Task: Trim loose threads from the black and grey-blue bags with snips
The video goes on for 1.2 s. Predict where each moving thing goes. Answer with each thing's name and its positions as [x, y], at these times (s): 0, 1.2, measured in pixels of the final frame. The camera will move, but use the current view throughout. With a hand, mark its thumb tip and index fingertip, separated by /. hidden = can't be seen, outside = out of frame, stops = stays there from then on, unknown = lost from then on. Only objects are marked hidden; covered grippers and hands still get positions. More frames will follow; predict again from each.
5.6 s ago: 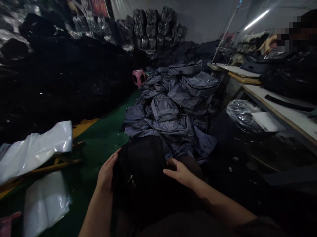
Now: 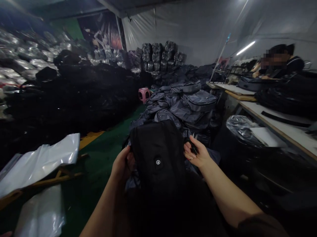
black zippered bag: [158, 162] [162, 181]
thread snips: [193, 147] [185, 174]
left hand: [131, 146]/[128, 159] [148, 162]/[146, 168]
right hand: [189, 137]/[189, 149] [177, 167]/[180, 172]

